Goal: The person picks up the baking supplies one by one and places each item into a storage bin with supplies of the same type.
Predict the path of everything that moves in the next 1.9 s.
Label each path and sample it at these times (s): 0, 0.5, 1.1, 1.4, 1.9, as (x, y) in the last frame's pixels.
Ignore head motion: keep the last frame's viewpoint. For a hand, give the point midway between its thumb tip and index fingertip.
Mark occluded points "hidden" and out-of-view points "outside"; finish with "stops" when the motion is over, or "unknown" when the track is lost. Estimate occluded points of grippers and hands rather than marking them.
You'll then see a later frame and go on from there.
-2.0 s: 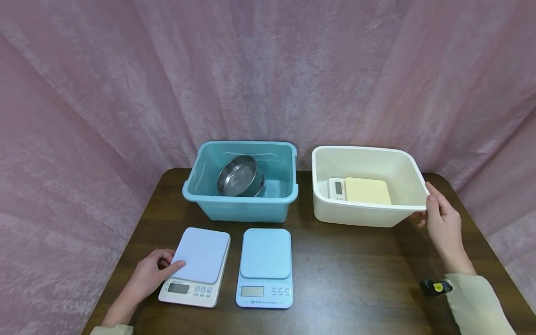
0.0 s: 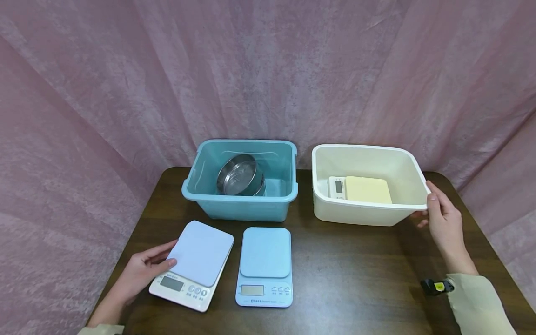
white digital kitchen scale: (193, 265) (204, 264) (233, 264) (250, 265) (280, 254)
left hand: (175, 248) (185, 247) (215, 243) (233, 239) (263, 227)

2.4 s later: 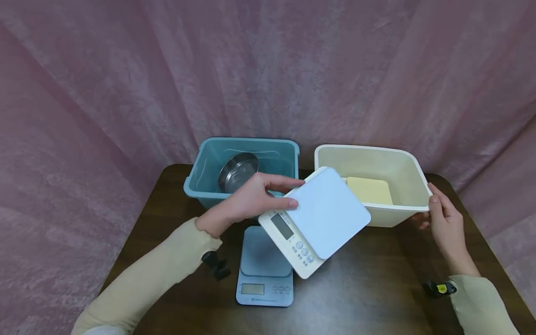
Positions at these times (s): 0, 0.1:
white digital kitchen scale: (315, 221) (319, 211)
left hand: (297, 194) (302, 184)

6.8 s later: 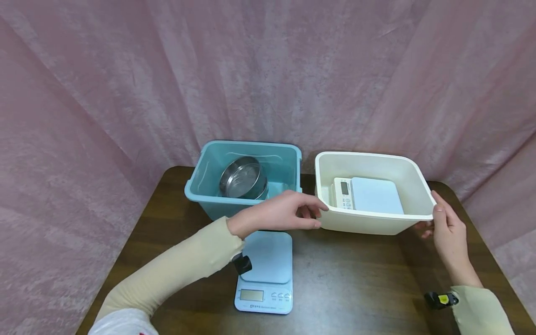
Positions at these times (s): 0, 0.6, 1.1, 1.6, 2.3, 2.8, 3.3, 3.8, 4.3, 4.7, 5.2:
left hand: (321, 219) (285, 240) (256, 246) (240, 265) (241, 268) (240, 278) (242, 278) (237, 274) (238, 266) (238, 266) (241, 258)

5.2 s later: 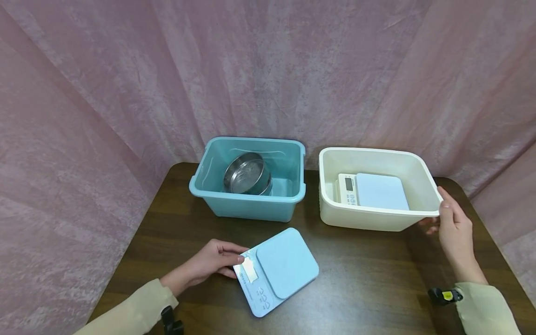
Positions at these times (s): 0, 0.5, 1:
light blue digital kitchen scale: (276, 271) (290, 267) (309, 248)
left hand: (245, 254) (254, 245) (268, 224)

